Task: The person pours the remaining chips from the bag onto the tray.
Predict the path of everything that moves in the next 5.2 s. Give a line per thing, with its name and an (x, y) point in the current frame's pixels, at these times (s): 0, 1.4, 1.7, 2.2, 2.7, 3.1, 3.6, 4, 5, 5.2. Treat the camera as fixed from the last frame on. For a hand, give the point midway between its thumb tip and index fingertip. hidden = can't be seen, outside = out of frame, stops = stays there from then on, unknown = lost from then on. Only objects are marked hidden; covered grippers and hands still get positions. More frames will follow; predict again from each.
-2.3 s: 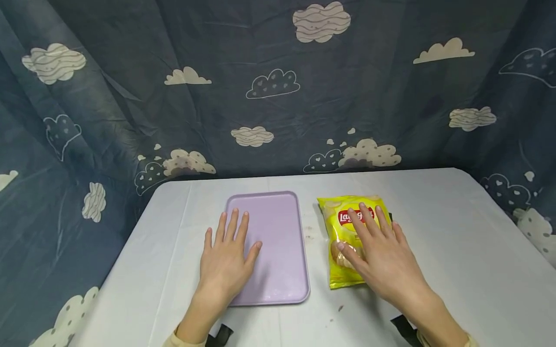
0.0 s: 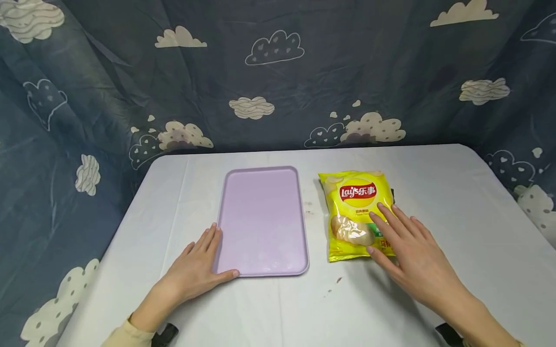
left hand: (237, 248) (230, 236) stops
right hand: (374, 233) (373, 232) (375, 232) (376, 232) (379, 233) (365, 245) (353, 244) stops

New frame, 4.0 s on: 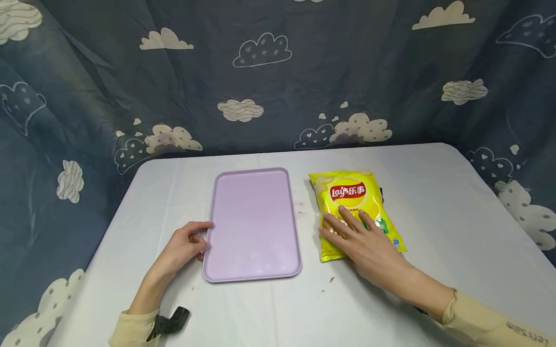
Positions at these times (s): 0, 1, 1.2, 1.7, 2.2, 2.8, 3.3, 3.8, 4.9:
yellow Lay's chip bag: (354, 215) (354, 213) (354, 213) (353, 209) (354, 209) (352, 208) (352, 204) stops
right hand: (341, 239) (342, 242) (342, 240) (341, 239) (341, 239) (339, 236) (343, 232) (345, 232) (347, 229)

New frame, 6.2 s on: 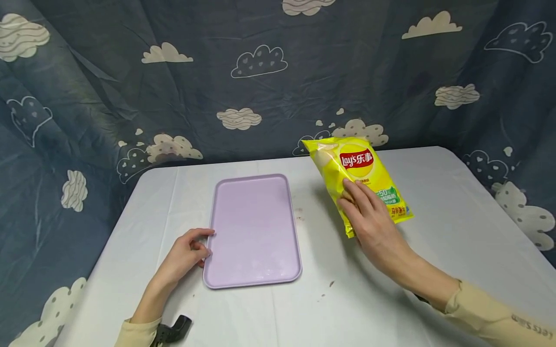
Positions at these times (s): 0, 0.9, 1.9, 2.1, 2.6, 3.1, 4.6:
yellow Lay's chip bag: (359, 184) (350, 177) (344, 164) (343, 161) (346, 155) (343, 151) (301, 168)
right hand: (351, 213) (350, 214) (353, 204) (358, 203) (359, 202) (362, 199) (328, 200)

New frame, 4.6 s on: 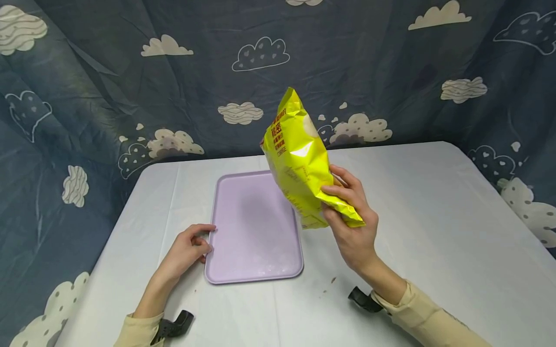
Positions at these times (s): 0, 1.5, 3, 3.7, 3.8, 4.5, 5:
yellow Lay's chip bag: (303, 164) (286, 174) (283, 171) (279, 174) (276, 176) (272, 182) (270, 184)
right hand: (330, 197) (321, 185) (313, 181) (309, 173) (307, 172) (293, 172) (290, 170)

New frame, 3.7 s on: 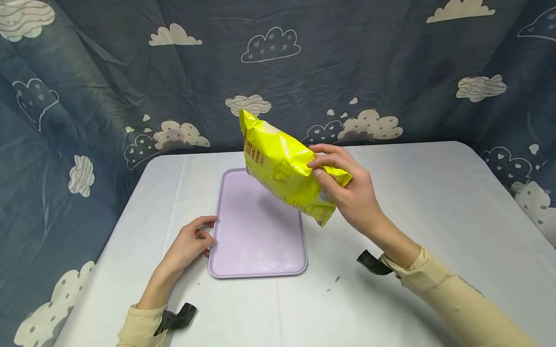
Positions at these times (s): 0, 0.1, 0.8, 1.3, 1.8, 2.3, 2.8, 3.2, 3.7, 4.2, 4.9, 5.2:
yellow Lay's chip bag: (288, 171) (285, 173) (280, 179) (278, 180) (277, 185) (279, 181) (278, 183) (280, 187) (275, 184) (275, 189) (276, 186) (270, 183)
right hand: (319, 171) (317, 170) (302, 169) (299, 167) (295, 169) (297, 167) (297, 169) (296, 170) (295, 171) (292, 176) (287, 166) (283, 158)

